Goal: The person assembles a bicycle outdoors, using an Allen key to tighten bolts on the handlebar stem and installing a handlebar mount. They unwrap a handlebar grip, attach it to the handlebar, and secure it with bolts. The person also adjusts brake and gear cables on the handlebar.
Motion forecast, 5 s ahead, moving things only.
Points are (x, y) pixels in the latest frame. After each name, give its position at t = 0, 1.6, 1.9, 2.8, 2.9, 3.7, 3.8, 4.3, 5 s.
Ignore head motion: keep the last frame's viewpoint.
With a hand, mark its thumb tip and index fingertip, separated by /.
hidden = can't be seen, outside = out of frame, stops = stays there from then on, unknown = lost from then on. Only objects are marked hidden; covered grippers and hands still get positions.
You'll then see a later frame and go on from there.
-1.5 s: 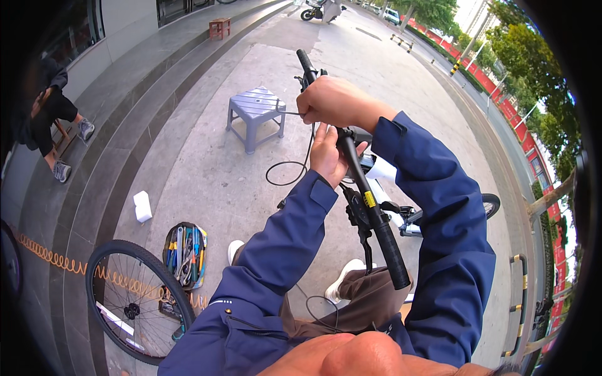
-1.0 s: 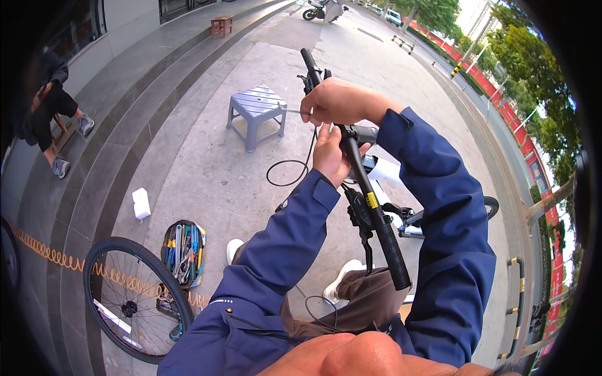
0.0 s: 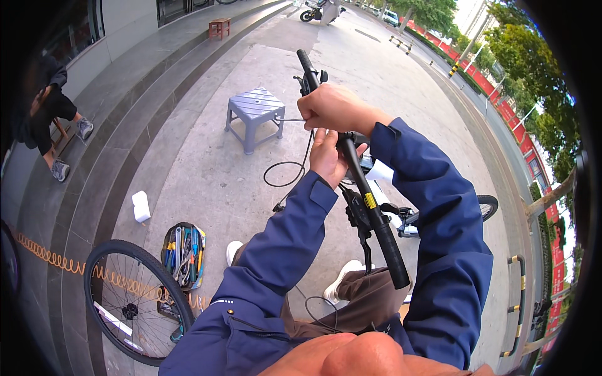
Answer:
silver Allen key: (294, 119) (286, 126) (283, 124) (278, 130) (277, 133) (283, 136) (284, 136) (284, 135) (279, 135)
left hand: (332, 128)/(331, 116) (324, 130)/(324, 124) (319, 130)/(317, 125) (316, 131)/(316, 126) (316, 132)/(316, 127) (320, 139)/(321, 135) stops
right hand: (311, 126)/(311, 117) (297, 132)/(302, 123) (296, 133)/(294, 128) (291, 135)/(286, 130) (291, 135)/(287, 131) (297, 143)/(291, 136) (299, 143)/(294, 135) (299, 144)/(297, 136) (285, 144)/(282, 135)

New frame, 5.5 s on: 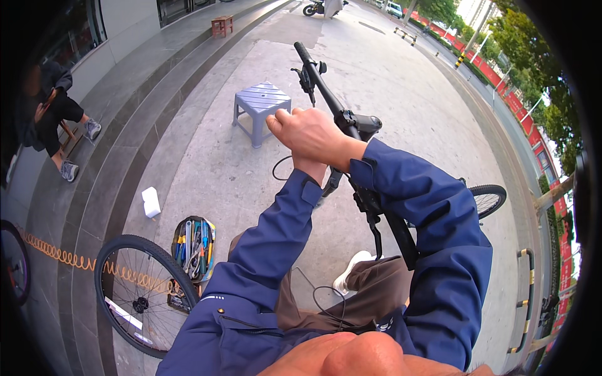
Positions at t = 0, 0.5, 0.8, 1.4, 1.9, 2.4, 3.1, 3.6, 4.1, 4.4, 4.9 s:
silver Allen key: (284, 122) (284, 120) (284, 118) (281, 107) hidden hidden hidden hidden hidden hidden (404, 112)
black bicycle handlebar: (345, 120) (346, 117) (355, 146) (352, 142) (349, 127) (350, 128) (349, 127) (350, 128) (351, 130) stops
left hand: (324, 130)/(323, 126) (326, 135)/(328, 130) (325, 131)/(327, 124) (335, 131)/(330, 122) (344, 137)/(333, 120) (346, 143)/(335, 125) (325, 129)/(320, 121) (310, 112)/(321, 111) (335, 107)/(346, 107) (336, 107)/(346, 108) (340, 108)/(348, 110)
right hand: (285, 132)/(282, 124) (288, 122)/(289, 114) (289, 122)/(289, 118) (286, 118)/(285, 109) (387, 242)/(404, 214) (411, 233)/(418, 214) (413, 221)/(426, 218) (412, 221)/(421, 221) (412, 227)/(418, 224) (423, 226)/(427, 224) (412, 113)/(401, 106)

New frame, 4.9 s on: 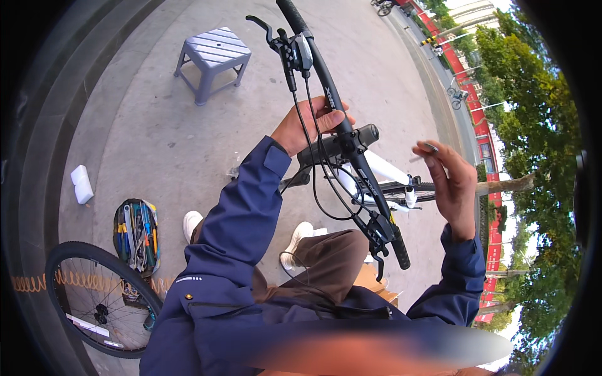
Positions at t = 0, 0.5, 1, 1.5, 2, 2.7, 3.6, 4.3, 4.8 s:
silver Allen key: (422, 154) (378, 125) (343, 137) (309, 150) hidden hidden (293, 164) (327, 156) (322, 159)
left hand: (344, 112)/(346, 110) (346, 115)/(346, 112) (346, 115)/(346, 114) (346, 115)/(346, 115) (348, 123)/(349, 115) stops
right hand: (430, 159)/(422, 147) (372, 122)/(359, 115) (353, 145)/(335, 139) (332, 156)/(326, 144) (332, 152)/(297, 137) (312, 168)/(277, 155) (307, 181)/(307, 172) (313, 193)/(309, 181) (373, 170)/(382, 166)

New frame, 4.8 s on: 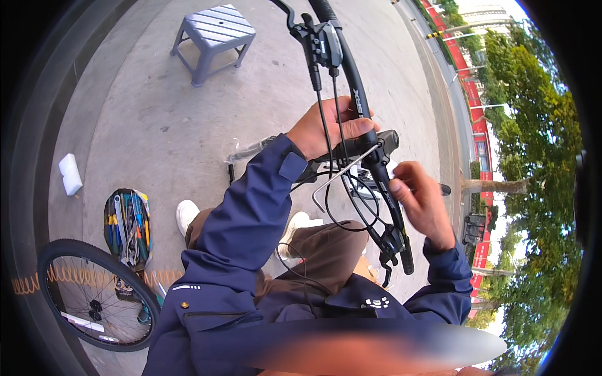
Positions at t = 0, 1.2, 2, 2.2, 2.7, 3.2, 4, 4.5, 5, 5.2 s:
silver Allen key: (344, 170) (344, 170) (344, 170) (344, 170) (344, 170) (344, 170) (304, 193) (310, 190) (316, 187) (319, 186)
black bicycle handlebar: (373, 153) (373, 154) (374, 153) (373, 152) (371, 154) (370, 152) (365, 139) (364, 142) (365, 137) (367, 133)
right hand: (390, 178)/(398, 173) (376, 182)/(378, 167) (377, 183)/(378, 170) (377, 183)/(378, 170) (375, 182)/(375, 171) (374, 183)/(376, 173) (318, 211)/(323, 192) (319, 193)/(327, 178) (320, 183)/(335, 176) (321, 204)/(320, 179)

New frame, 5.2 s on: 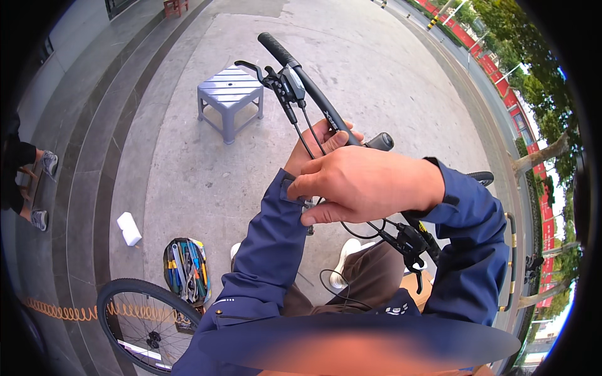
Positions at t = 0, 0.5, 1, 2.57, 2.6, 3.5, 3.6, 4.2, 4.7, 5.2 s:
silver Allen key: (315, 202) (314, 208) (314, 215) (300, 199) (297, 197) (302, 182) (305, 191) (311, 214) (342, 166) hidden
black bicycle handlebar: (356, 145) (358, 154) (359, 155) (357, 149) (358, 150) (358, 149) (358, 149) (362, 152) (365, 159) (369, 161)
right hand: (312, 216)/(309, 195) (305, 186)/(305, 180) (303, 189)/(312, 179) (320, 195)/(311, 183) (317, 198)/(308, 183) (317, 185)/(312, 173) (315, 190)/(313, 178) (310, 192)/(293, 176) (324, 208)/(301, 195) (371, 234)/(347, 227)

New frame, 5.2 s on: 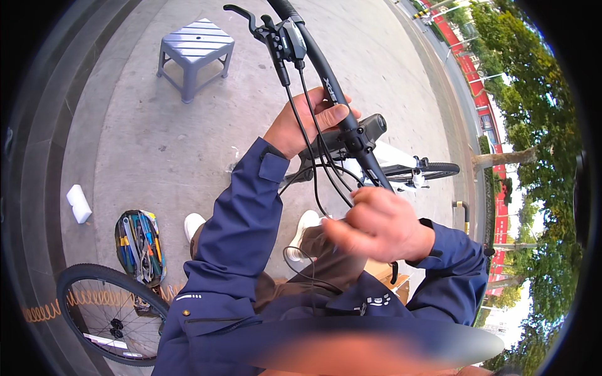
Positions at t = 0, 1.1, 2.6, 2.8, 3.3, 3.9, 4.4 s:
silver Allen key: hidden (387, 146) (387, 144) (387, 145) (386, 143) (374, 153) (360, 164)
left hand: (347, 106)/(347, 102) (348, 99)/(349, 96) (347, 101)/(349, 98) (347, 101)/(348, 98) (346, 100)/(349, 97) (341, 97)/(343, 95) (337, 96)/(340, 93)
right hand: (356, 222)/(334, 215) (373, 151)/(368, 119) (373, 151)/(365, 119) (373, 152)/(364, 120) (373, 152)/(364, 119) (387, 164)/(379, 147) (323, 220)/(313, 216)

